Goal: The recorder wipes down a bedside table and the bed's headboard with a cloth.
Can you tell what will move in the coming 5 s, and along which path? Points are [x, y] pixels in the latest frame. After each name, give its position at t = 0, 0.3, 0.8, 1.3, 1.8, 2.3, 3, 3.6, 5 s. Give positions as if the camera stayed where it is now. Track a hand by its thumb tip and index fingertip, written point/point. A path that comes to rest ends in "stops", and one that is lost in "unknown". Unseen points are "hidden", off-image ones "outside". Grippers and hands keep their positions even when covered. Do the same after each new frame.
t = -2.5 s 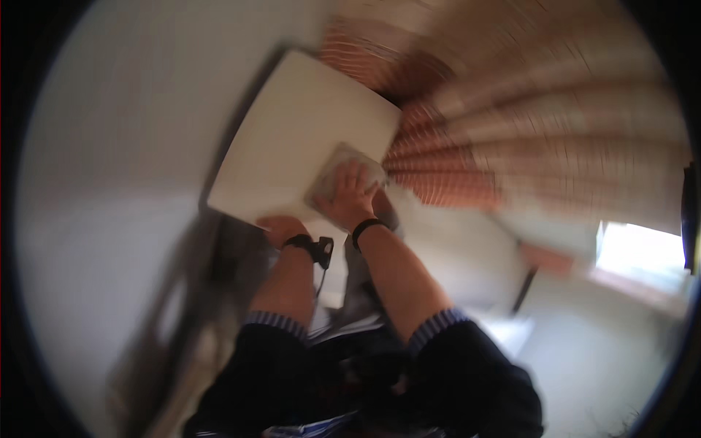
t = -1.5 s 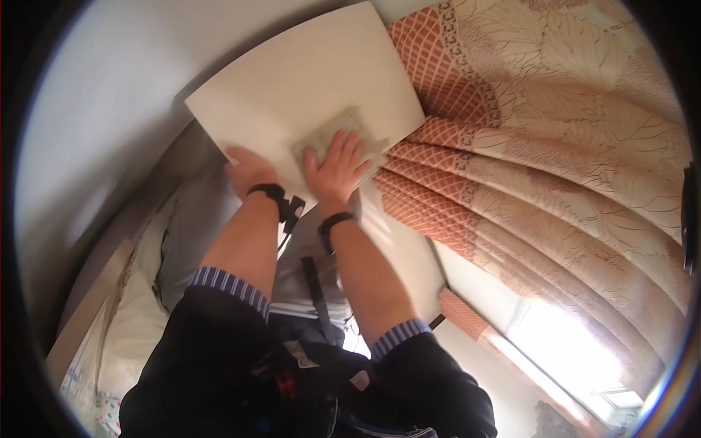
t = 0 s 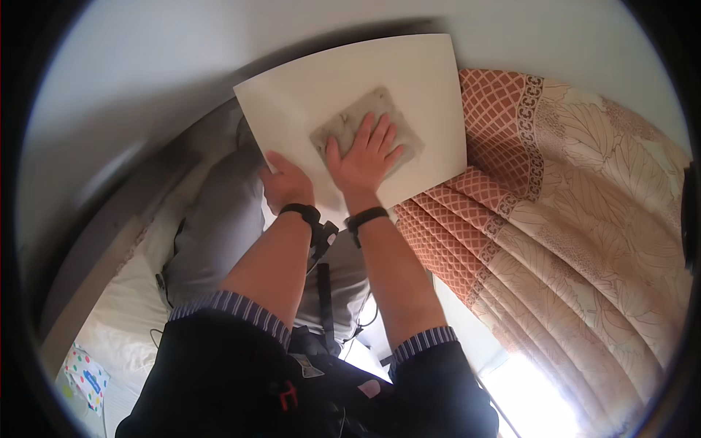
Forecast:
grey cleaning cloth: [367, 139] [372, 81] [332, 58] [357, 134] [357, 173] [419, 66] [374, 178] [433, 148] [460, 137]
left hand: [269, 150]/[265, 164] [270, 152]/[266, 165] [265, 146]/[260, 161] [217, 123]/[208, 130] [251, 129]/[232, 137] [272, 146]/[266, 162] [276, 141]/[271, 156] [272, 145]/[265, 161] [269, 149]/[262, 163]
right hand: [336, 139]/[377, 116] [331, 81]/[377, 53] [280, 63]/[326, 33] [318, 144]/[355, 109] [313, 181]/[351, 151] [394, 47]/[434, 42] [340, 182]/[381, 155] [412, 127]/[449, 134] [453, 135]/[456, 142]

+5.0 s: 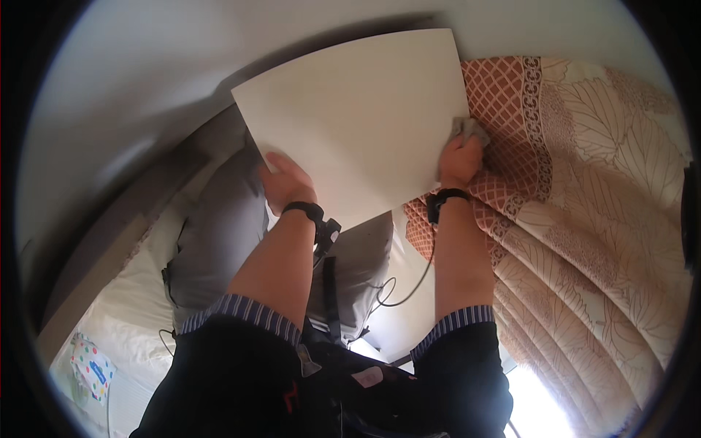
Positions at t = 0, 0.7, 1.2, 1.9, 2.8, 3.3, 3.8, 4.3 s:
grey cleaning cloth: [467, 134] [474, 122] [399, 167] [307, 111] [311, 209] [335, 212] [316, 188] [292, 113]
left hand: [270, 151]/[265, 164] [271, 150]/[266, 168] [273, 145]/[272, 162] [283, 147]/[286, 158] [242, 142]/[251, 152] [260, 250]/[221, 186] [259, 243]/[230, 173] [253, 230]/[222, 165]
right hand: [459, 132]/[463, 139] [477, 121]/[478, 126] [381, 167]/[395, 167] [303, 127]/[312, 104] [296, 214]/[305, 196] [324, 214]/[329, 203] [299, 185]/[314, 179] [276, 104]/[283, 101]

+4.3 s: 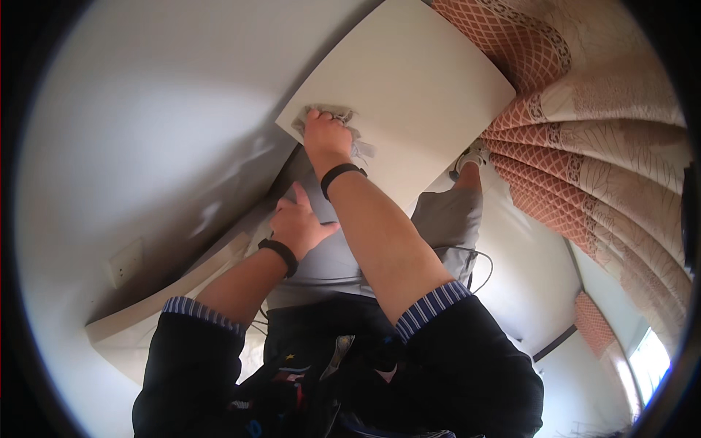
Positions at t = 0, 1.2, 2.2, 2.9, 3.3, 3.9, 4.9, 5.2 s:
grey cleaning cloth: [332, 124] [414, 145] [401, 164] [401, 130] [390, 80] [389, 167] [301, 112] [311, 107]
left hand: [334, 226]/[294, 182] [331, 210]/[304, 186] [326, 199]/[317, 184] [331, 202]/[323, 190] [324, 200]/[317, 188] [313, 205]/[305, 190] [322, 196]/[313, 185] [316, 195]/[311, 181]
right hand: [315, 122]/[320, 118] [413, 131]/[424, 136] [384, 163]/[399, 159] [388, 116]/[407, 120] [374, 64]/[392, 69] [364, 161]/[380, 157] [284, 123]/[291, 115] [297, 107]/[304, 101]

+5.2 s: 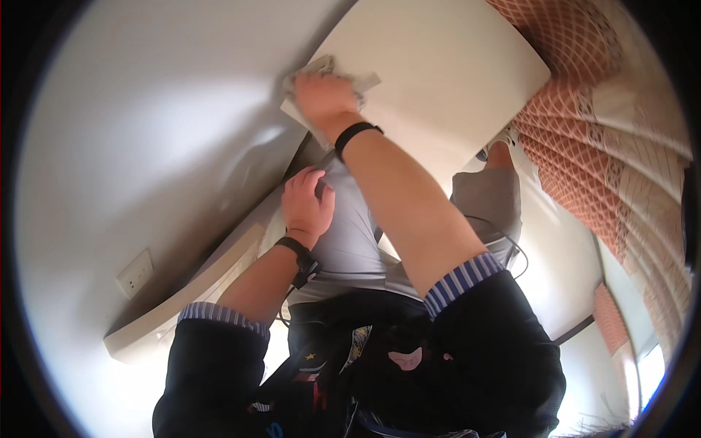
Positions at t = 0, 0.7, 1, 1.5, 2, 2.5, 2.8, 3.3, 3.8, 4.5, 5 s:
grey cleaning cloth: [321, 88] [414, 176] [427, 161] [510, 66] [481, 97] [419, 172] [426, 136] [428, 20] [409, 107] [409, 111] [385, 26]
left hand: [330, 185]/[324, 169] [333, 180]/[326, 167] [334, 184]/[328, 171] [336, 188]/[331, 176] [336, 184]/[332, 172] [336, 186]/[331, 172] [341, 185]/[336, 172] [334, 188]/[329, 176] [333, 182]/[329, 171] [342, 187]/[336, 179] [334, 186]/[328, 176]
right hand: [305, 89]/[313, 81] [396, 170]/[410, 166] [416, 150]/[432, 150] [500, 50]/[517, 57] [473, 80]/[488, 85] [406, 158]/[423, 159] [415, 119]/[434, 121] [420, 1]/[437, 5] [391, 100]/[411, 91] [399, 97]/[415, 96] [374, 18]/[383, 18]

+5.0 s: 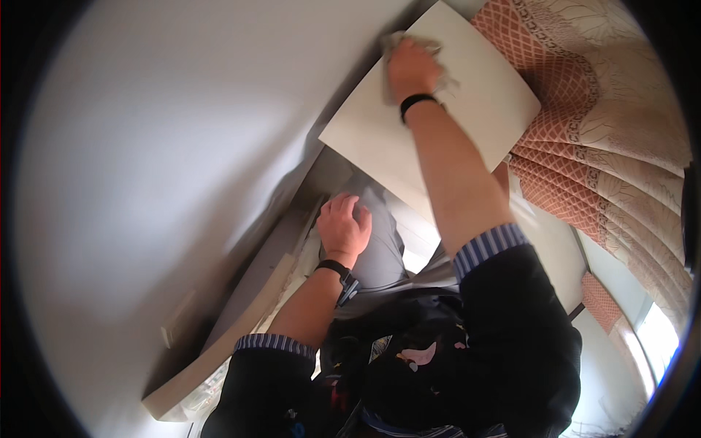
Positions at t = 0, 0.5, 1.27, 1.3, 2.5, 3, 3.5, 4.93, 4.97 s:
grey cleaning cloth: [411, 59] [431, 178] [464, 68] [477, 62] [447, 184] [483, 134] [513, 92] [478, 49] [477, 43]
left hand: [366, 206]/[360, 197] [366, 200]/[356, 190] [369, 207]/[362, 199] [372, 206]/[365, 197] [360, 194]/[345, 183] [363, 146]/[366, 159] [366, 160]/[373, 173] [374, 159]/[377, 172] [375, 158]/[378, 171]
right hand: [403, 51]/[409, 51] [408, 177]/[420, 170] [470, 63]/[481, 61] [476, 54]/[487, 52] [445, 177]/[453, 174] [489, 128]/[499, 131] [520, 76]/[529, 85] [478, 31]/[488, 35] [472, 30]/[483, 31]

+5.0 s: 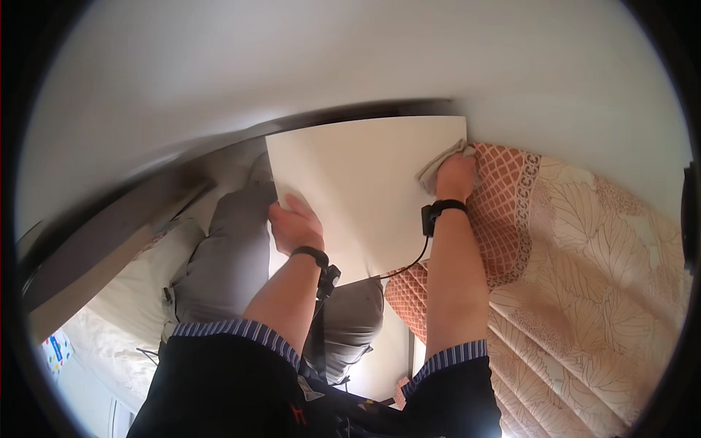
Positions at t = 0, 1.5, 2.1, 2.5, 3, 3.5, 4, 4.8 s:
grey cleaning cloth: [444, 164] [385, 213] [367, 242] [358, 256] [368, 250] [397, 242] [406, 239] [436, 211]
left hand: [287, 194]/[278, 206] [296, 180]/[286, 190] [289, 178]/[281, 191] [291, 179]/[284, 192] [290, 180]/[281, 192] [287, 182]/[277, 193] stops
right hand: [451, 154]/[456, 159] [394, 191]/[413, 195] [366, 225]/[389, 220] [363, 240]/[384, 239] [378, 234]/[398, 236] [409, 228]/[424, 230] [419, 223]/[430, 229] [452, 198]/[455, 208]

